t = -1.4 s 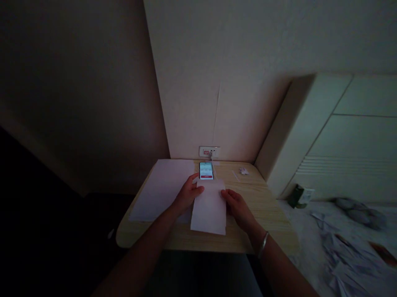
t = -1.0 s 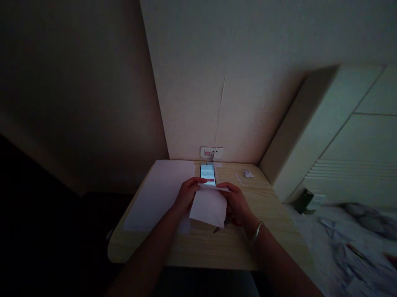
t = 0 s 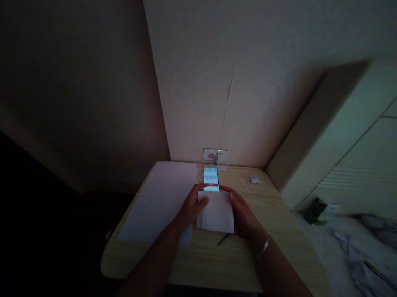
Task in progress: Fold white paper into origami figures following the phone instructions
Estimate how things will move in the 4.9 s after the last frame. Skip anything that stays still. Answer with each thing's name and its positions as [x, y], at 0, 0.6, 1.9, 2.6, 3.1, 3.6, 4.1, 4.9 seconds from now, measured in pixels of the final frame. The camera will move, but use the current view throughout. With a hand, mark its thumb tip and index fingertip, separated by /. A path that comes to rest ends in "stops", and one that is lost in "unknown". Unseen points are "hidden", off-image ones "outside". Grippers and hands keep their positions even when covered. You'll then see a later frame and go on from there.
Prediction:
folded white origami paper: [216, 212] [217, 211] [212, 211] [212, 208] [211, 208] [212, 209] [215, 208] [220, 203]
left hand: [210, 198]/[208, 187] [214, 199]/[210, 190] [208, 192]/[206, 189] [206, 190]/[205, 187] [204, 190]/[205, 189] [204, 190]/[205, 190] [204, 189]/[205, 192] [216, 200]/[215, 198]
right hand: [229, 193]/[221, 188] [225, 192]/[225, 194] [223, 194]/[221, 191] [224, 192]/[223, 197] [223, 193]/[225, 202] [224, 193]/[224, 201] [227, 193]/[227, 200] [232, 191]/[231, 197]

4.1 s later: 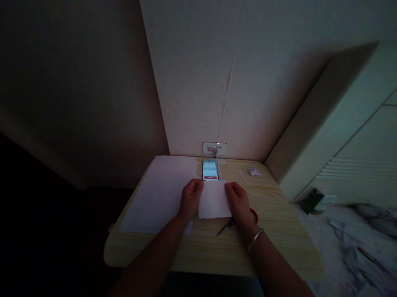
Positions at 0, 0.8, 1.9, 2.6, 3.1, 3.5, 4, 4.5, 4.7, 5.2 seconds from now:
folded white origami paper: [215, 200] [220, 195] [217, 211] [213, 229] [204, 211] [206, 218] [210, 215] [208, 215] [208, 219] [202, 202]
left hand: [203, 182]/[205, 184] [215, 192]/[214, 190] [202, 179]/[211, 189] [213, 196]/[212, 198] [202, 184]/[200, 187] [208, 195]/[210, 192] [202, 196]/[204, 197] [211, 192]/[210, 193] [213, 196]/[213, 198] [200, 183]/[200, 185]
right hand: [226, 185]/[226, 191] [231, 183]/[230, 189] [222, 188]/[223, 194] [213, 199]/[217, 206] [218, 197]/[223, 204] [216, 200]/[219, 207] [219, 197]/[219, 203] [219, 196]/[219, 201] [216, 200]/[216, 203] [230, 192]/[232, 196]

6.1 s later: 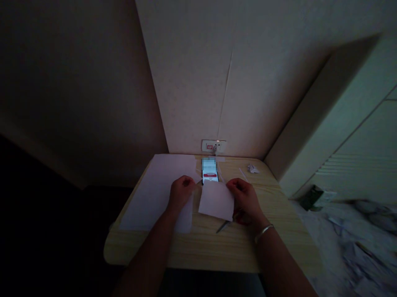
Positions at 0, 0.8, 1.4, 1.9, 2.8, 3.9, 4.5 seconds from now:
folded white origami paper: [216, 200] [202, 195] [207, 191] [215, 181] [210, 214] [210, 218] [206, 213]
left hand: [195, 183]/[195, 185] [196, 179]/[193, 182] [197, 177]/[200, 179] [200, 183]/[205, 178] [208, 197]/[208, 197] [209, 203]/[207, 203] [204, 195]/[203, 196]
right hand: [227, 184]/[227, 187] [226, 186]/[223, 184] [224, 194]/[217, 192] [230, 186]/[236, 192] [237, 179]/[232, 179] [229, 190]/[230, 191] [230, 193]/[227, 194]

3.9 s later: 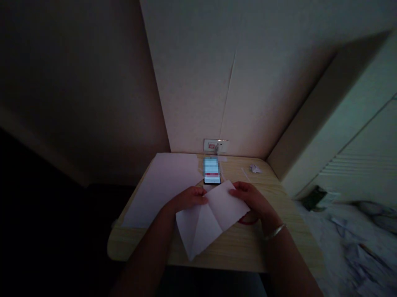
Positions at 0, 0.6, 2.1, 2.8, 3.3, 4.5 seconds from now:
folded white origami paper: [211, 217] [207, 211] [214, 176] [196, 176] [203, 180] [208, 180]
left hand: [210, 202]/[209, 202] [205, 194]/[204, 195] [217, 191]/[212, 177] [207, 182]/[204, 174] [208, 188]/[204, 177] [212, 187]/[209, 177]
right hand: [230, 189]/[231, 190] [231, 192]/[229, 193] [234, 181]/[233, 178] [213, 199]/[205, 194] [223, 185]/[219, 180] [223, 185]/[223, 187]

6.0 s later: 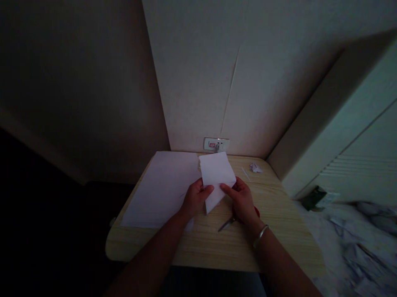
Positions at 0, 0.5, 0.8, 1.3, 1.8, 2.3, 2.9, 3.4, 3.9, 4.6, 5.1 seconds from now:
right hand: [222, 185]/[224, 180] [227, 182]/[228, 186] [228, 181]/[227, 184] [224, 184]/[221, 184] [223, 185]/[223, 186] [222, 186]/[223, 188] [235, 178]/[233, 181] [229, 181]/[228, 184] [231, 179]/[232, 182] [228, 181]/[228, 188] [226, 182]/[226, 189]

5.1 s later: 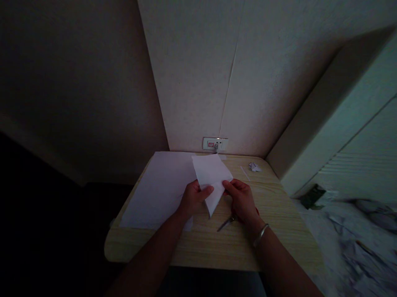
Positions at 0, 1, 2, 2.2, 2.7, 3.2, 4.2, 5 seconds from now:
left hand: [215, 187]/[213, 185] [213, 184]/[215, 185] [211, 185]/[212, 184] [212, 185]/[214, 185] [216, 188]/[217, 182] [215, 186]/[216, 182] [211, 183]/[211, 186] [207, 180]/[206, 187]
right hand: [224, 182]/[225, 189] [225, 181]/[226, 188] [232, 178]/[229, 181] [221, 185]/[218, 186] [224, 183]/[223, 183] [224, 182]/[223, 183] [219, 185]/[218, 191] [214, 190]/[214, 197]

